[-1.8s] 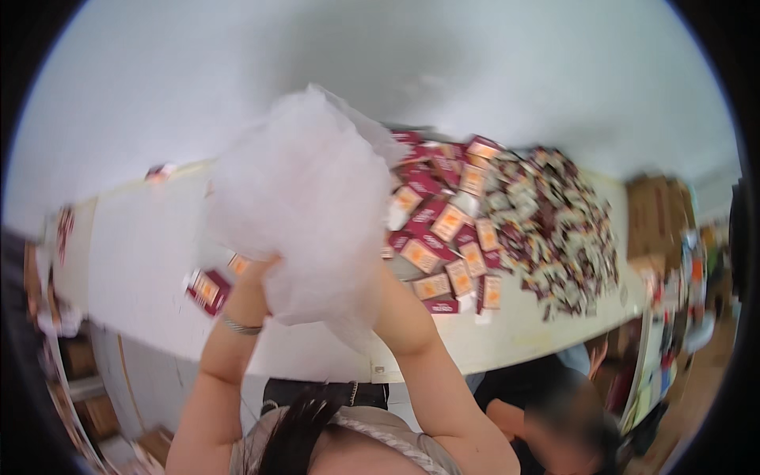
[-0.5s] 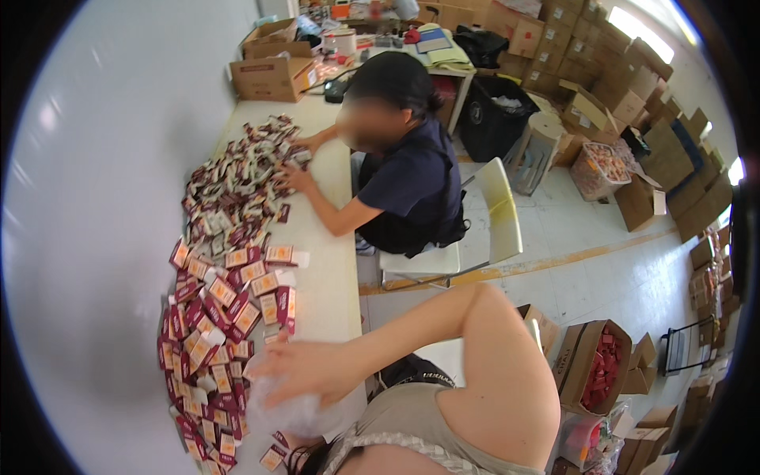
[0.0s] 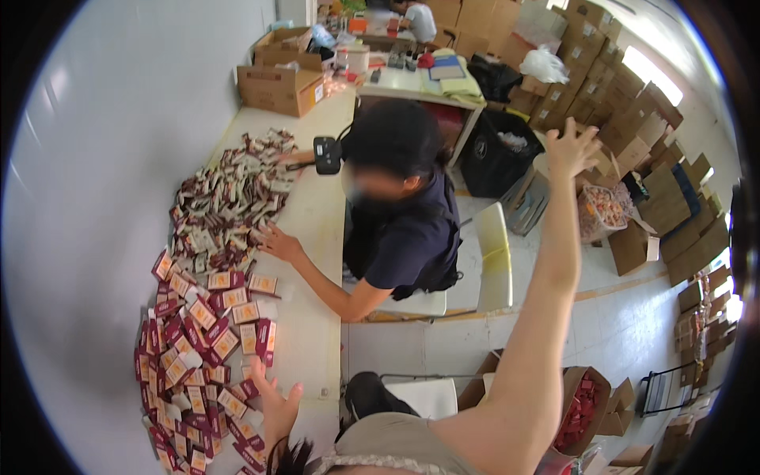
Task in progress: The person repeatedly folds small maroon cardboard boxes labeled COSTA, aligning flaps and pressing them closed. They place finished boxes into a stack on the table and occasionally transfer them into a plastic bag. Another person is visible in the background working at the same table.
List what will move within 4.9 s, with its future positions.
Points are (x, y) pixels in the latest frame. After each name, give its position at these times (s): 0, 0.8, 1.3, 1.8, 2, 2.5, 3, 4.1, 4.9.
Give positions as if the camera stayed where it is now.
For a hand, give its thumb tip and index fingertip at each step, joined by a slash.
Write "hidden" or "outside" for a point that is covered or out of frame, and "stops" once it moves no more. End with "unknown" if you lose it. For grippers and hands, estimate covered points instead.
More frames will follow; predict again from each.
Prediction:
maroon COSTA box: hidden (259, 462) (248, 456) (317, 465) (318, 466) (317, 473) (312, 468) outside hidden
maroon COSTA box: hidden (245, 431) (245, 431) (245, 431) (245, 431) (245, 431) (245, 431) (245, 431) (273, 447)
right hand: (560, 136)/(568, 127) (289, 404)/(282, 408) (263, 467)/(243, 454) (352, 455)/(338, 466) (351, 459)/(342, 469) (324, 462)/(300, 458) (304, 466)/(279, 446) (317, 463)/(305, 467) (284, 439)/(287, 437)

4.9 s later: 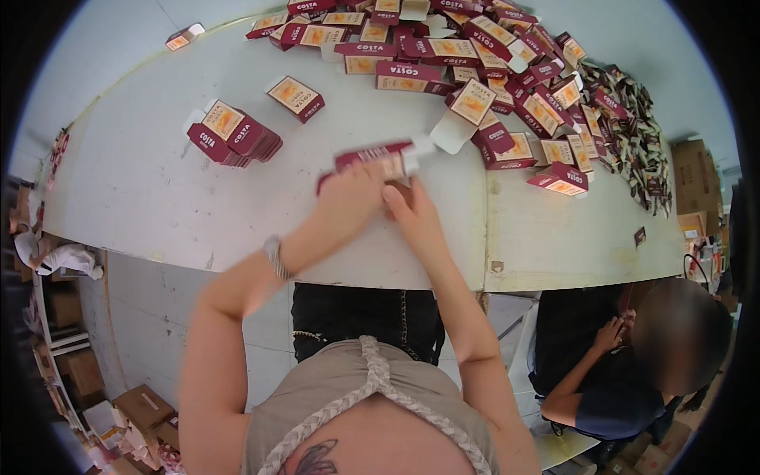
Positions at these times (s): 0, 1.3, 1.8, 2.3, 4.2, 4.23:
maroon COSTA box: (374, 163) (359, 257) (357, 254) outside hidden hidden
stack of flat maroon COSTA boxes: (233, 134) (233, 134) (233, 134) (233, 134) (315, 221) (316, 224)
left hand: (367, 188)/(369, 177) (366, 237)/(354, 201) (369, 245)/(344, 202) (193, 144)/(173, 145) (325, 244)/(279, 190) (321, 242)/(279, 192)
right hand: (398, 184)/(390, 189) (365, 218)/(378, 194) (374, 215)/(368, 195) (426, 87)/(428, 81) (323, 105)/(329, 114) (338, 111)/(343, 121)

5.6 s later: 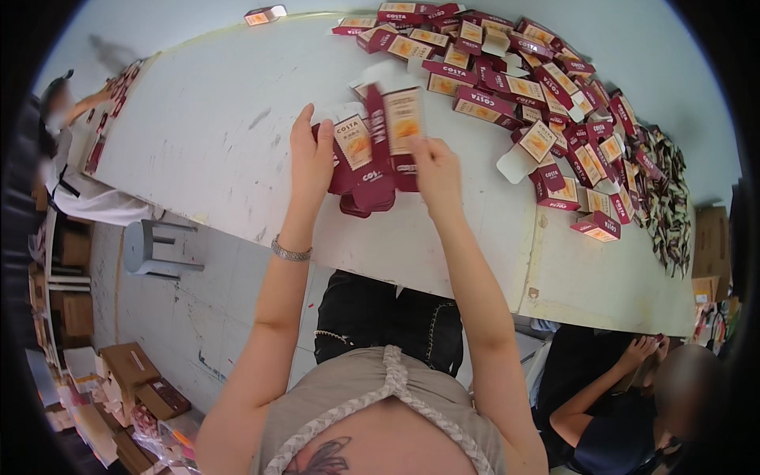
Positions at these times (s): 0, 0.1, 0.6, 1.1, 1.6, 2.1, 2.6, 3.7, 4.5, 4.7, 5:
maroon COSTA box: (395, 125) (389, 152) (437, 247) (425, 275) (429, 289) (531, 86) hidden hidden hidden hidden hidden
maroon COSTA box: hidden hidden hidden hidden hidden hidden (356, 181) (441, 268) hidden hidden hidden
maroon COSTA box: hidden hidden hidden hidden hidden hidden hidden hidden (354, 147) (386, 133) (413, 216)
left hand: (324, 122)/(306, 108) (335, 129)/(324, 112) (423, 208)/(439, 165) (433, 253)/(435, 227) (436, 271)/(440, 232) (364, 229)/(341, 179) (319, 154)/(322, 136) (445, 260)/(444, 223) (332, 187)/(323, 162) (318, 176)/(313, 157) (377, 173)/(385, 156)
right hand: (404, 148)/(407, 157) (417, 171)/(414, 173) (413, 264)/(453, 201) (431, 251)/(449, 240) (461, 246)/(456, 234) (491, 158)/(493, 147) (415, 214)/(416, 198) (476, 230)/(469, 228) (380, 178)/(401, 159) (407, 178)/(415, 174) (425, 253)/(440, 213)

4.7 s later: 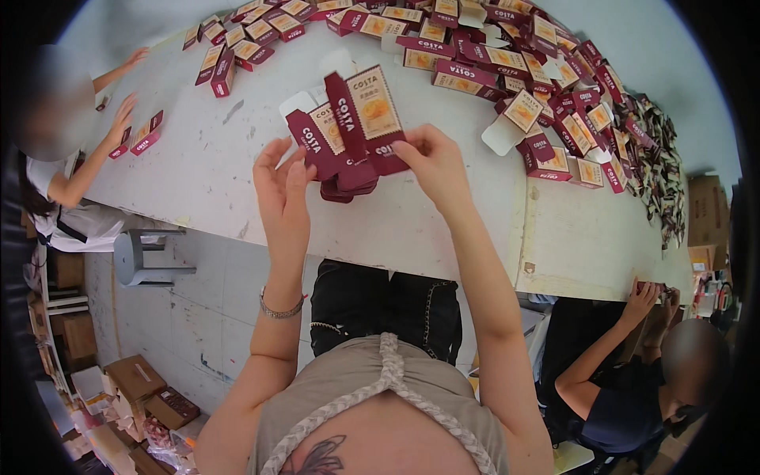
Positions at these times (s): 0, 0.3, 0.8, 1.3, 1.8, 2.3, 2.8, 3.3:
maroon COSTA box: (366, 113) (399, 197) (452, 239) (425, 249) (539, 47) hidden hidden hidden
maroon COSTA box: hidden hidden hidden hidden (342, 132) (342, 146) (412, 190) (427, 243)
maroon COSTA box: hidden hidden hidden hidden hidden (387, 125) (408, 133) (408, 133)
left hand: (296, 163)/(291, 143) (358, 154)/(366, 136) (459, 242)/(450, 181) (435, 243)/(420, 191) (323, 191)/(297, 147) (305, 121)/(310, 113) (401, 186)/(403, 142) (431, 229)/(424, 187)
right hand: (391, 158)/(400, 153) (415, 235)/(428, 191) (452, 213)/(472, 186) (448, 205)/(441, 187) (452, 113)/(472, 102) (401, 187)/(397, 170) (404, 222)/(421, 171) (437, 206)/(450, 179)

